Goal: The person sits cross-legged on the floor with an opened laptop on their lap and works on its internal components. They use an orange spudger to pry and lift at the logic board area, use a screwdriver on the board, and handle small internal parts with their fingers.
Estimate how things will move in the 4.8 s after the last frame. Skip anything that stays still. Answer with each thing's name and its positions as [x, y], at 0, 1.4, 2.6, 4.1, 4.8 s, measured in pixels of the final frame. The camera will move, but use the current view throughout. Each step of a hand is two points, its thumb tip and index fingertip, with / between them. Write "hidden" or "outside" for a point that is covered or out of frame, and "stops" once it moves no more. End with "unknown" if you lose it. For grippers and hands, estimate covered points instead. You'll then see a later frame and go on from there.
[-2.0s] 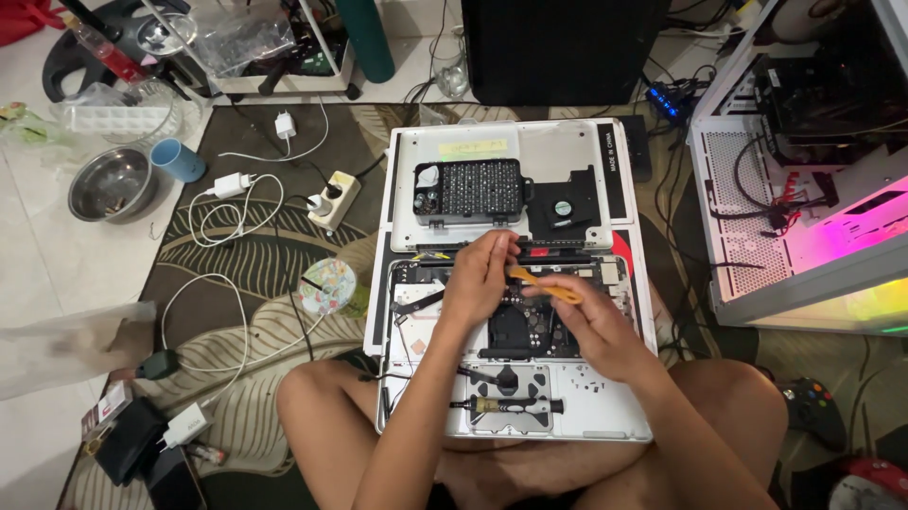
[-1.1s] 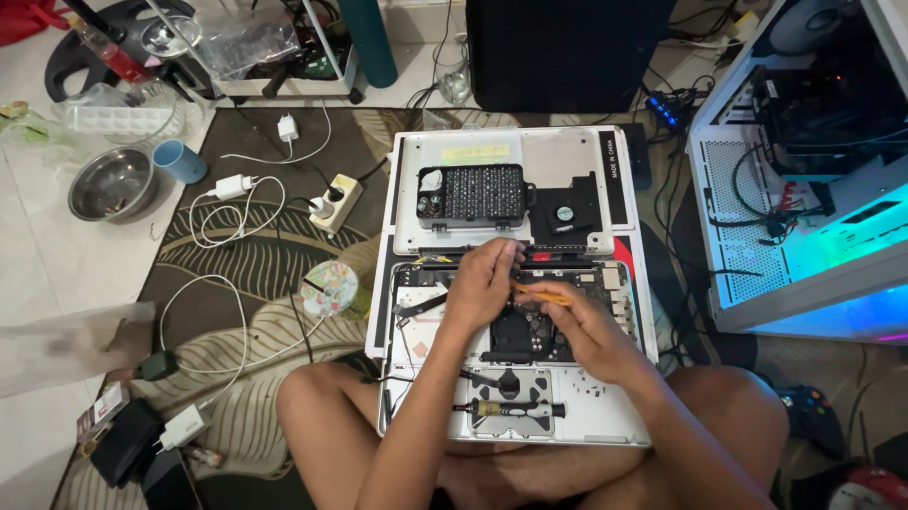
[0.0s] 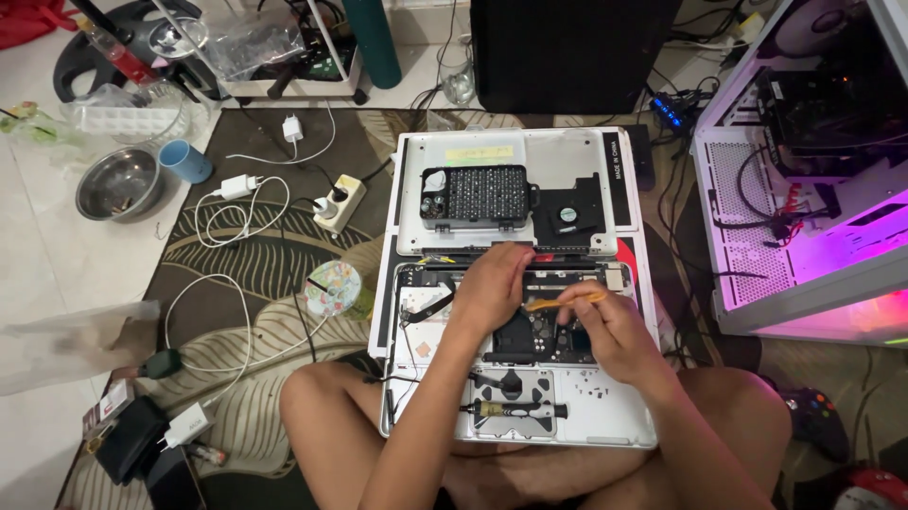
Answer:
small orange-handled brush: [566, 300] [571, 321] [573, 293] [609, 306] [628, 282]
right hand: [581, 300]/[562, 307] [578, 307]/[565, 326] [579, 296]/[564, 304] [618, 285]/[608, 306] [639, 269]/[625, 288]

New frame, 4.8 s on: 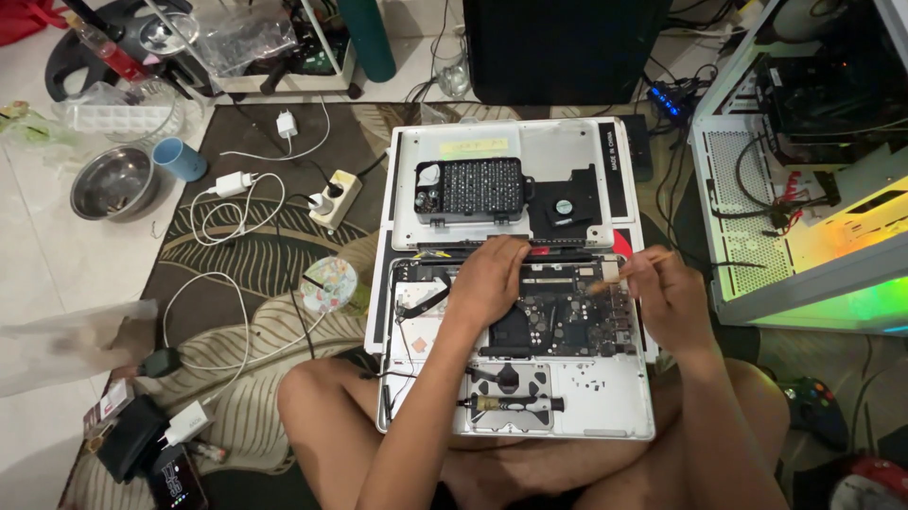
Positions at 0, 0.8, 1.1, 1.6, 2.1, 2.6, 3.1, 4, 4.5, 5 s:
small orange-handled brush: [626, 273] [632, 277] [635, 275] [621, 277] [641, 282] [628, 311] [628, 318] [594, 317] [586, 331] [571, 318]
right hand: [636, 260]/[622, 279] [645, 256]/[629, 276] [642, 258]/[627, 274] [632, 260]/[616, 277] [653, 273]/[637, 294] [629, 288]/[626, 315] [627, 292]/[621, 322] [601, 303]/[589, 327] [590, 304]/[579, 326] [575, 312]/[560, 322]

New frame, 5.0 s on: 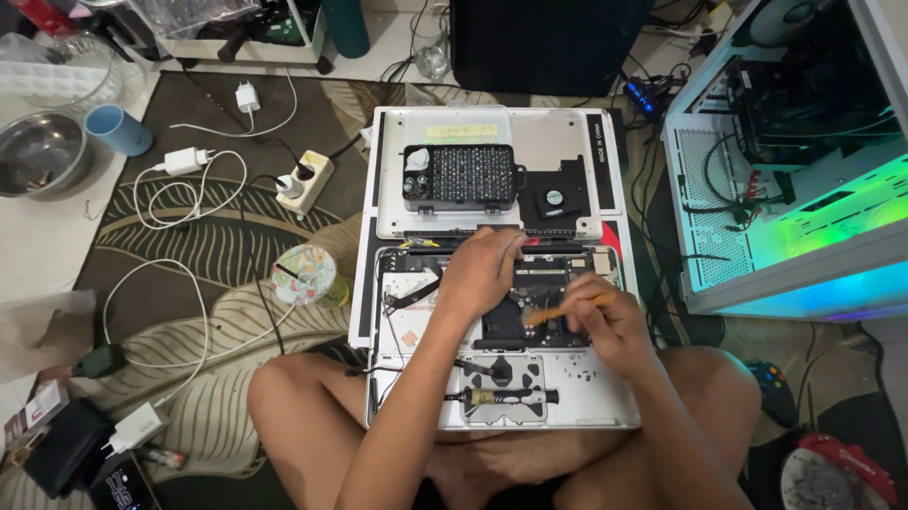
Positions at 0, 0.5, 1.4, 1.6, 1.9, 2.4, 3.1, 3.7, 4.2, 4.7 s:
small orange-handled brush: [567, 309] [565, 297] [576, 287] [582, 287] [582, 284] [590, 281] stops
right hand: [574, 303]/[555, 313] [574, 301]/[555, 307] [586, 284]/[568, 294] [591, 279]/[573, 293] [598, 271]/[578, 289] [609, 265]/[586, 281] stops

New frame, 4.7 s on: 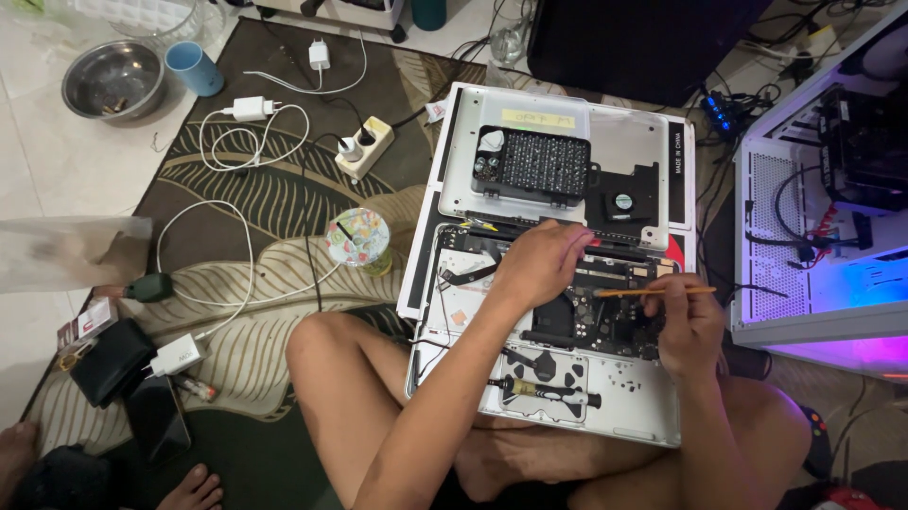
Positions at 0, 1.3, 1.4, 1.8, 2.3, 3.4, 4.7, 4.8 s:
small orange-handled brush: [654, 290] [637, 297] [634, 299] [630, 300] [615, 314] [601, 318] [676, 300] [684, 298]
right hand: [675, 279]/[648, 292] [640, 295]/[627, 299] [636, 299]/[625, 301] [621, 303]/[618, 301] [601, 316]/[598, 310] [594, 323]/[587, 312] [670, 297]/[665, 299] [674, 295]/[670, 295]

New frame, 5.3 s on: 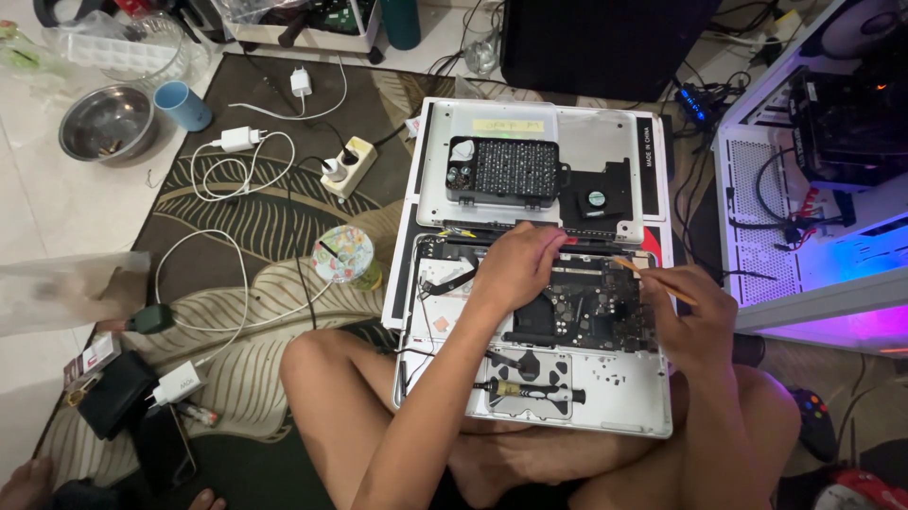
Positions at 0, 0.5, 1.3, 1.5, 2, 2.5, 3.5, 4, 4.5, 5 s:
right hand: [645, 279]/[640, 278] [649, 275]/[639, 274] [642, 278]/[637, 276] [642, 279]/[636, 276] [642, 279]/[637, 276] [640, 278]/[633, 274] [636, 282]/[631, 278] [645, 277]/[641, 275] [663, 275]/[658, 289] [665, 282]/[659, 298]

